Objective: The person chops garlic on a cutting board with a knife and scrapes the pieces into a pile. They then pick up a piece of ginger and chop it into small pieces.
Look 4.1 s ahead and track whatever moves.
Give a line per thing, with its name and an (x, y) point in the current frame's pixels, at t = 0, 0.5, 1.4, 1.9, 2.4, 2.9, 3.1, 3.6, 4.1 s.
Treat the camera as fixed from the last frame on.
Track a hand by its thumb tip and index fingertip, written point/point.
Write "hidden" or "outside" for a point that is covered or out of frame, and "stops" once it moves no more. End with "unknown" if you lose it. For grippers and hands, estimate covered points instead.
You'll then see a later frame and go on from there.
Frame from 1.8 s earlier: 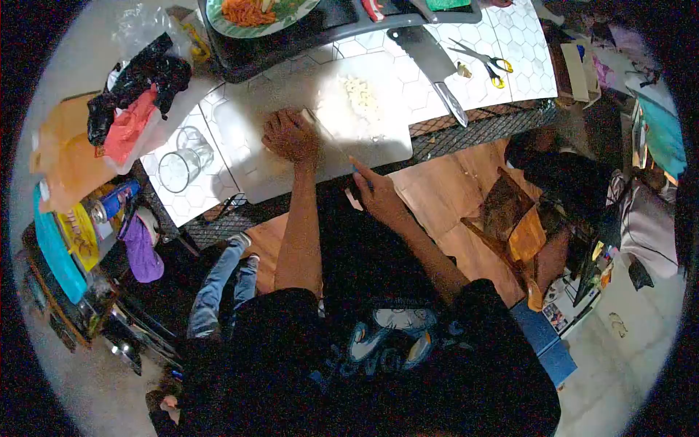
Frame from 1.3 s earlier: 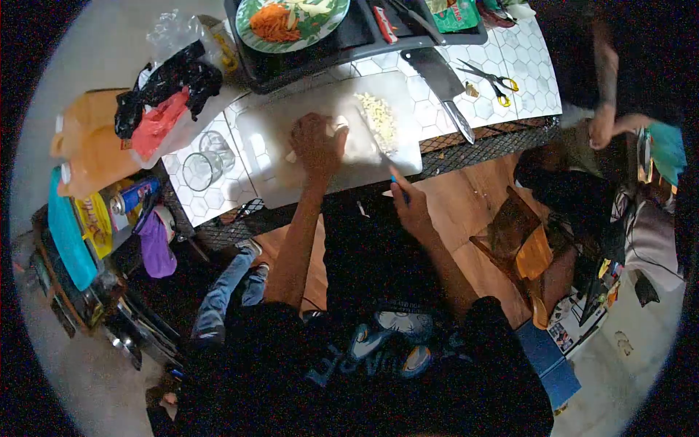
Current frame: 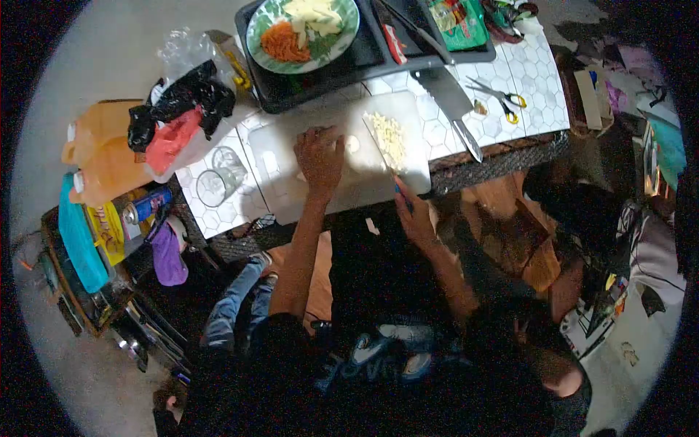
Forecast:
blue-handled knife: (388, 165) (393, 168) (375, 185) (388, 187) (369, 184) (366, 182) (364, 183) (364, 178) (359, 166)
left hand: (339, 140)/(333, 132) (352, 141)/(346, 135) (330, 155)/(325, 147) (349, 147)/(344, 141) (337, 136)/(334, 139) (338, 135)/(334, 135) (333, 131)/(332, 134) stops
right hand: (398, 198)/(396, 179) (402, 197)/(404, 180) (391, 215)/(388, 201) (396, 218)/(397, 202) (377, 212)/(377, 191) (376, 214)/(375, 192) (373, 214)/(374, 193) (373, 206)/(372, 187) (367, 188)/(367, 170)

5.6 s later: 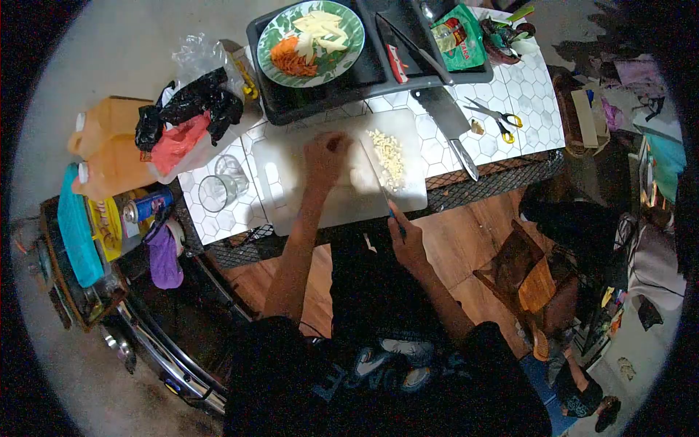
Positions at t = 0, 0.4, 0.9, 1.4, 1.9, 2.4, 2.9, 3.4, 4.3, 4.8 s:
blue-handled knife: (382, 189) (383, 191) (372, 207) (361, 192) (358, 190) (356, 185) (357, 186) (367, 201) (399, 198) (395, 202)
white vegetable slice: hidden hidden hidden hidden hidden hidden hidden hidden (357, 167) (330, 144)
left hand: (347, 140)/(343, 137) (299, 53)/(295, 50) (348, 178)/(345, 170) (333, 157)/(326, 154) (326, 151)/(321, 154) (329, 154)/(326, 156) (329, 152)/(325, 155) (326, 153)/(322, 157) (359, 175)/(355, 160) (344, 137)/(340, 130)
right hand: (389, 222)/(390, 207) (391, 222)/(392, 204) (381, 231)/(381, 213) (371, 213)/(369, 198) (368, 212)/(367, 198) (364, 210)/(363, 193) (363, 210)/(363, 196) (372, 223)/(372, 209) (405, 230)/(408, 212) (402, 232)/(405, 215)

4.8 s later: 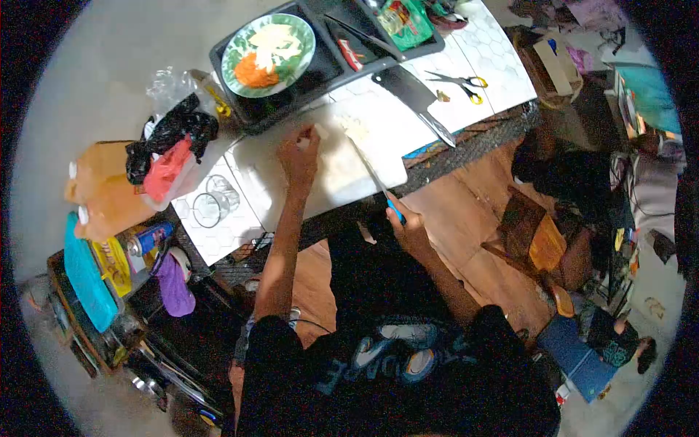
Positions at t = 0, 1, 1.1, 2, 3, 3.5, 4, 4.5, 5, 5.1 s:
blue-handled knife: (378, 182) (374, 177) (372, 178) (342, 189) (346, 182) (338, 179) (341, 181) (367, 179) (376, 179) (377, 177)
white vegetable slice: (304, 141) (262, 61) (262, 61) hidden hidden hidden hidden hidden hidden hidden
white vegetable slice: hidden hidden hidden hidden hidden hidden (327, 160) (327, 160) (326, 146) (298, 125)
left hand: (315, 131)/(310, 126) (263, 75)/(261, 76) (290, 113)/(287, 114) (306, 149)/(296, 141) (306, 152)/(300, 144) (308, 150)/(302, 144) (308, 151)/(300, 146) (308, 150)/(303, 150) (332, 143)/(328, 144) (309, 119)/(306, 118)
right hand: (391, 209)/(391, 193) (387, 207)/(387, 192) (384, 207)/(384, 192) (352, 214)/(351, 197) (357, 205)/(356, 192) (349, 199)/(348, 185) (350, 201)/(349, 194) (376, 202)/(376, 188) (387, 202)/(387, 190) (387, 202)/(387, 188)

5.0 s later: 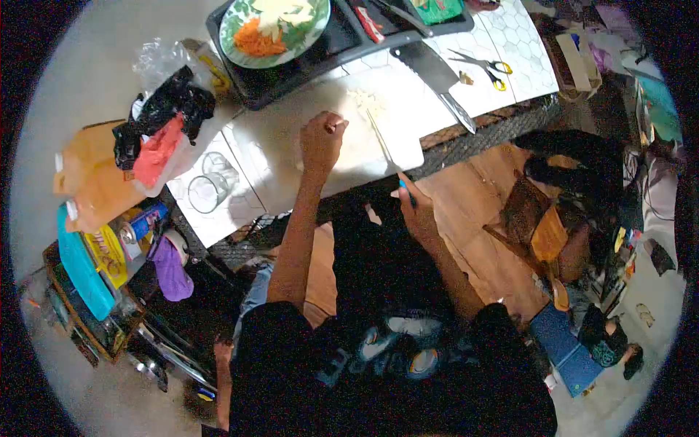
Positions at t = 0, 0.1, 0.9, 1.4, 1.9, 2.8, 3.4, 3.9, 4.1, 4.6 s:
blue-handled knife: (391, 162) (392, 161) (379, 181) (372, 166) (362, 170) (353, 171) (350, 161) (349, 159) (351, 161) (353, 156)
long white root vegetable: (315, 154) (315, 154) (327, 152) (325, 150) (314, 142) stops
white vegetable slice: (336, 122) (306, 99) hidden hidden hidden hidden hidden hidden hidden hidden
left hand: (345, 121)/(339, 121) (320, 93)/(317, 92) (342, 150)/(329, 137) (342, 144)/(328, 133) (321, 121)/(317, 124) (317, 120)/(314, 124) (316, 122)/(310, 119) stops
right hand: (402, 189)/(401, 174) (402, 188)/(402, 173) (390, 206)/(388, 188) (383, 187)/(382, 171) (373, 201)/(373, 185) (366, 202)/(366, 184) (362, 190)/(363, 175) (358, 184)/(358, 169) (358, 181)/(359, 166) (361, 176)/(361, 163)

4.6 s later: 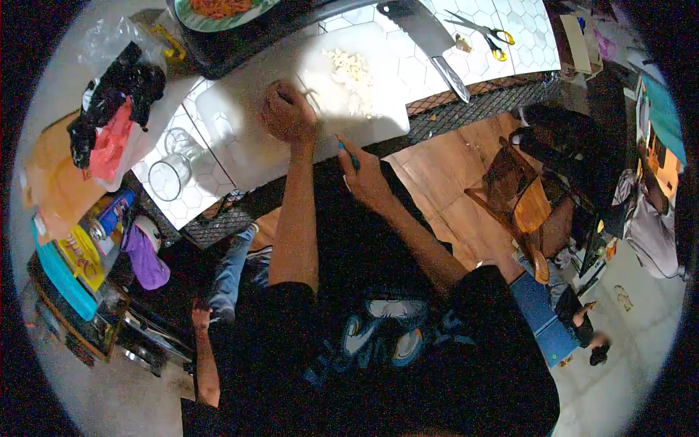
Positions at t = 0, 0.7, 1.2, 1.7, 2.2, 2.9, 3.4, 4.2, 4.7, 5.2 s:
blue-handled knife: (330, 125) (352, 133) (393, 132) (383, 140) (341, 147) (332, 148) (330, 143) (330, 132) (337, 132) (381, 132)
long white root vegetable: (286, 107) (285, 110) (291, 124) (291, 124) (283, 109) (284, 112) (283, 112) (283, 110) (285, 111) (292, 122)
white vegetable slice: (313, 98) (320, 96) (325, 95) outside hidden hidden hidden hidden hidden hidden
left hand: (286, 82)/(280, 83) (291, 90)/(283, 87) (331, 98)/(323, 92) (267, 66)/(255, 55) (289, 86)/(284, 84) (288, 88)/(284, 88) (289, 89)/(281, 87) (290, 88)/(282, 87) (289, 88)/(282, 86) (334, 99)/(320, 90)
right hand: (338, 148)/(338, 132) (365, 169)/(365, 148) (404, 165)/(403, 150) (395, 174)/(393, 155) (357, 173)/(353, 152) (342, 177)/(344, 157) (340, 168)/(341, 152) (338, 153)/(338, 139) (348, 159)/(348, 143) (392, 161)/(391, 142)

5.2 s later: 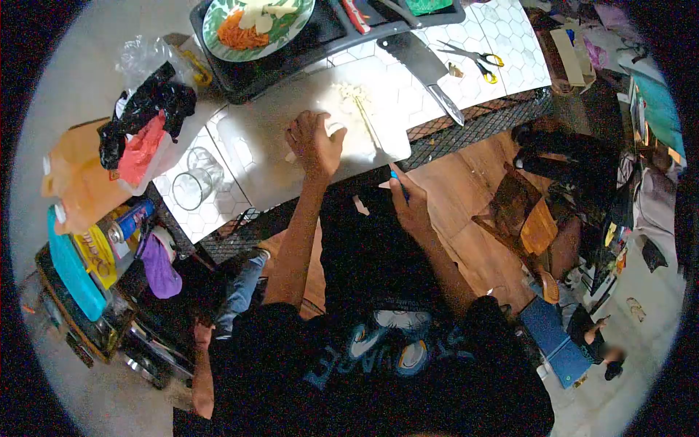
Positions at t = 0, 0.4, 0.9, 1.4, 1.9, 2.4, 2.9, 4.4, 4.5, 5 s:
blue-handled knife: (383, 154) (388, 156) (375, 165) (345, 164) (340, 163) (338, 163) (336, 161) (353, 169) (354, 169) (386, 155)
long white root vegetable: (305, 145) (296, 135) (285, 122) (304, 134) (302, 133) (301, 135) (302, 133) (302, 137) (303, 137) hidden
white vegetable slice: (333, 129) (306, 106) (244, 26) hidden hidden hidden hidden hidden hidden hidden
left hand: (341, 126)/(329, 118) (324, 99)/(315, 96) (299, 106)/(289, 99) (300, 119)/(297, 113) (295, 116)/(292, 112) (300, 121)/(296, 116) (299, 120)/(292, 116) (302, 118)/(298, 115) (307, 119)/(305, 114) (335, 149)/(332, 130)
right hand: (393, 180)/(393, 164) (400, 185)/(398, 169) (385, 190)/(384, 176) (355, 189)/(353, 172) (350, 189)/(350, 171) (347, 190)/(348, 173) (347, 181)/(345, 165) (366, 194)/(364, 179) (369, 194)/(366, 181) (393, 179)/(391, 164)

